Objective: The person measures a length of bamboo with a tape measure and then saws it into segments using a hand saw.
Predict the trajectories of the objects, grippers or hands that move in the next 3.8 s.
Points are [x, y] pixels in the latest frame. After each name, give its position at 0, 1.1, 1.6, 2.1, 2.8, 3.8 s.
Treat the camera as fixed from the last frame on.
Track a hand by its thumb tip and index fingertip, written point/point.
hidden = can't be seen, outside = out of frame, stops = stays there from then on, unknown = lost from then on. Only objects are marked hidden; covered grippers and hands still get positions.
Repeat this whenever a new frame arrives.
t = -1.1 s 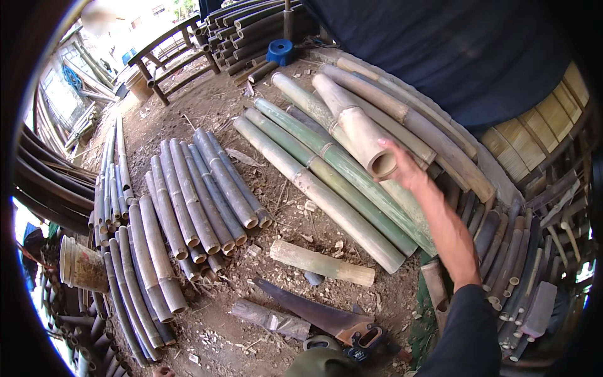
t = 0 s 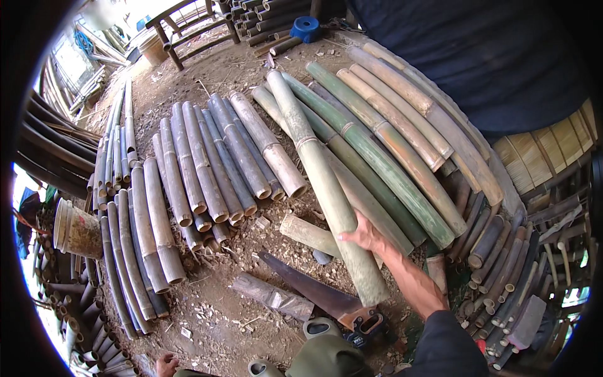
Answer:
long pale green bamboo pole: [325, 184] [320, 172] stops
long gray-brown bamboo pole: [432, 113] [433, 112] [407, 150] [292, 238] [257, 316] [232, 339]
black and blue tape measure: [356, 340] [356, 340] [356, 340] [356, 340] [363, 331] [261, 353]
left hand: [174, 358]/[171, 353] [159, 328]/[156, 325] [183, 303]/[182, 296] [263, 327]/[251, 295] outside/[207, 376] [261, 350]/[260, 348]
right hand: [341, 239]/[349, 201] [479, 197]/[498, 177] [416, 226]/[411, 211] [308, 284]/[304, 272] [367, 346]/[359, 335] [259, 357]/[255, 345]

